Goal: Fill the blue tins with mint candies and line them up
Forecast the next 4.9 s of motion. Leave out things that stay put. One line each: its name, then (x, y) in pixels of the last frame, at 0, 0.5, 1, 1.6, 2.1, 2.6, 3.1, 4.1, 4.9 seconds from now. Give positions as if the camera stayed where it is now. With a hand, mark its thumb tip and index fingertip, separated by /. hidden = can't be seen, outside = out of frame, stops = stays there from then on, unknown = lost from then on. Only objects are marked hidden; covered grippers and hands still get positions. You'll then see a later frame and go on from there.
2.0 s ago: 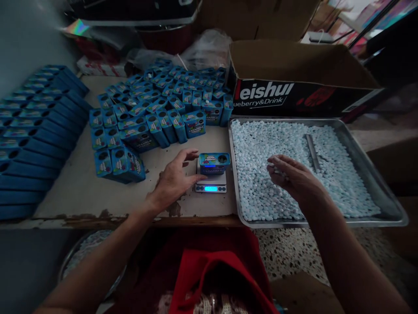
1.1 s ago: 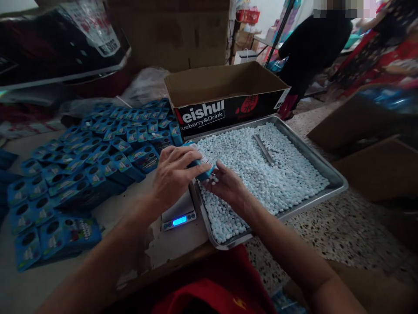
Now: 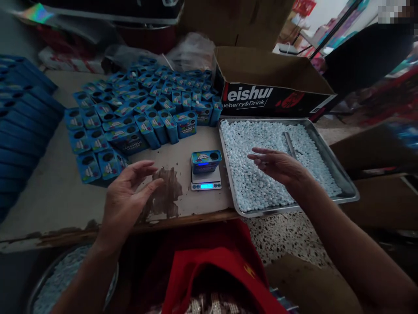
blue mint tin: (206, 161) (206, 161) (206, 161) (206, 161) (206, 161) (206, 161) (206, 161) (209, 161) (132, 144)
left hand: (162, 179)/(153, 164) (155, 183)/(144, 163) (172, 185)/(163, 165) (179, 180)/(173, 162) (191, 174)/(184, 157) (183, 173)/(175, 156) (175, 172)/(171, 159) (208, 168)/(210, 144) (142, 150)/(130, 128)
right hand: (255, 156)/(254, 150) (253, 159)/(258, 157) (267, 154)/(267, 150) (258, 159)/(257, 156) (229, 150)/(226, 150) (217, 157)/(207, 146) (214, 156)/(208, 154) (239, 141)/(238, 144) (181, 142)/(180, 141)

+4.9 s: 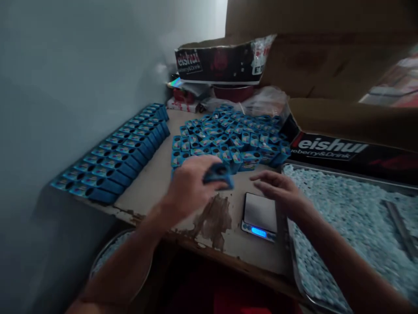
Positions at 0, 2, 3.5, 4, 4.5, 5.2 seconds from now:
blue mint tin: (192, 184) (192, 184) (315, 202) (318, 203) (322, 206) (272, 207)
left hand: (223, 181)/(221, 163) (225, 187)/(235, 179) (323, 213)/(332, 220) (322, 198)/(333, 203) (317, 200)/(334, 206) (273, 222)/(264, 192)
right hand: (253, 182)/(249, 179) (324, 216)/(326, 211) (333, 205)/(318, 202) (333, 209)/(331, 206) (327, 207)/(323, 201) (335, 220)/(331, 216)

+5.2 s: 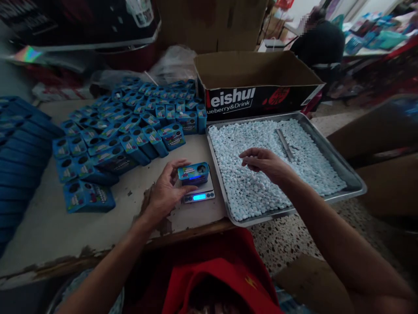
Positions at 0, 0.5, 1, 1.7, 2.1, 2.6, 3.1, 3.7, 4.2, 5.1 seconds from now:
blue mint tin: (193, 174) (191, 175) (191, 175) (211, 146) (212, 158) (204, 157) (193, 174) stops
left hand: (197, 187)/(185, 164) (162, 169)/(154, 158) (179, 175)/(166, 152) (218, 167)/(228, 168) (206, 157)/(214, 151) (200, 161)/(208, 158) (194, 177)/(184, 168) (156, 182)/(146, 168) (167, 184)/(162, 168) (178, 185)/(170, 168)
right hand: (241, 161)/(241, 158) (228, 155)/(229, 152) (202, 158)/(203, 156) (231, 153)/(223, 155) (226, 154)/(219, 152) (220, 155)/(211, 153) (223, 160)/(221, 155) (196, 172)/(201, 171) (188, 170)/(197, 169) (198, 174)/(194, 170)

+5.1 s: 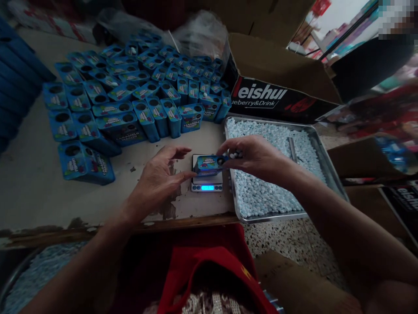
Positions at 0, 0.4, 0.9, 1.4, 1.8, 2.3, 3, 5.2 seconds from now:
blue mint tin: (210, 165) (210, 165) (210, 165) (210, 165) (210, 163) (212, 165) (222, 156) hidden
blue mint tin: (85, 163) (85, 163) (85, 163) (85, 163) (85, 163) (85, 163) (85, 163) (210, 163)
left hand: (199, 172)/(191, 152) (195, 172)/(189, 151) (189, 169)/(185, 153) (196, 164)/(187, 147) (213, 179)/(213, 150) (216, 170)/(215, 160) (227, 159)/(225, 148) unknown
right hand: (223, 165)/(218, 160) (227, 161)/(217, 162) (270, 149)/(274, 139) (247, 147)/(244, 152) (231, 145)/(231, 150) (253, 149)/(247, 154) (242, 169)/(242, 160) (218, 165)/(220, 170)

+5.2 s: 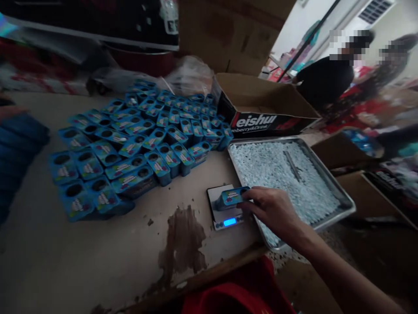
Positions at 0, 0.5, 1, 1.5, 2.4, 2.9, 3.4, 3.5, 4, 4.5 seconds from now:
blue mint tin: (231, 199) (231, 200) (231, 200) (230, 200) (251, 186) (284, 178) (242, 201) (240, 202) (243, 208) (243, 208)
handful of white mint candies: hidden hidden hidden hidden (266, 195) (272, 194) (277, 194) (275, 195) hidden hidden
right hand: (241, 200)/(243, 204) (268, 204)/(265, 194) (273, 192)/(272, 193) (279, 200)/(275, 198) (272, 180)/(265, 183) (274, 179)/(274, 179) (274, 186)/(272, 182) (274, 187)/(272, 187) (271, 184)/(270, 179) (278, 182)/(282, 182)

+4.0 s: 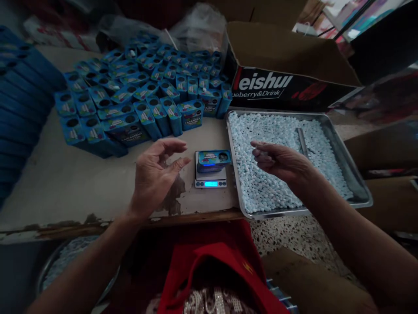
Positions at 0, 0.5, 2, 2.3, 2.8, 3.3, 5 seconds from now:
blue mint tin: (213, 161) (213, 161) (240, 143) (229, 149) (213, 159) (213, 161) (157, 141)
left hand: (189, 157)/(184, 146) (189, 156)/(181, 142) (228, 153)/(242, 150) (218, 150)/(224, 142) (213, 165)/(204, 154) (202, 196)/(205, 197) (155, 195)/(156, 201)
right hand: (255, 149)/(257, 145) (261, 145)/(267, 148) (249, 148)/(243, 147) (248, 150)/(247, 149) (244, 152)/(244, 144) (238, 184)/(233, 180) (159, 131)/(175, 130)

